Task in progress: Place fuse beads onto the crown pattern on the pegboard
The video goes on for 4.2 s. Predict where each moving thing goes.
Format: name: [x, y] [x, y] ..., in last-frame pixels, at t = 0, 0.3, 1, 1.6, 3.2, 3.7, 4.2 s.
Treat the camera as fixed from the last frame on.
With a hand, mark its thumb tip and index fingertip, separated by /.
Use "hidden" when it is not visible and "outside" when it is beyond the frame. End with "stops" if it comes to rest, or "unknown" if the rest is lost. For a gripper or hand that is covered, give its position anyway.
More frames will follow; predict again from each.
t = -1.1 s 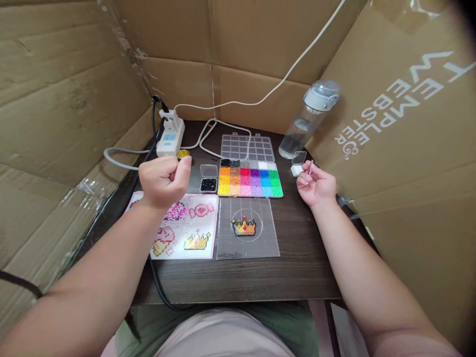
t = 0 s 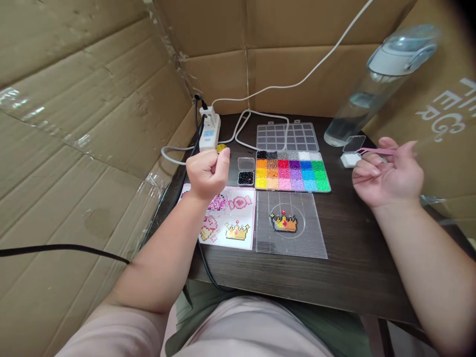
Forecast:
pink tweezers: [376, 151] [373, 148] [362, 151] [358, 154] [302, 163] [301, 157] [291, 159]
left hand: [228, 154]/[211, 176] [228, 152]/[211, 174] [229, 153]/[211, 175] [230, 155]/[212, 177] [212, 140]/[214, 166] unknown
right hand: [417, 137]/[386, 141] [394, 142]/[383, 144] [376, 151]/[372, 150] [358, 151]/[355, 150] [291, 161]/[292, 159] [287, 156]/[289, 155] [278, 158]/[279, 158]

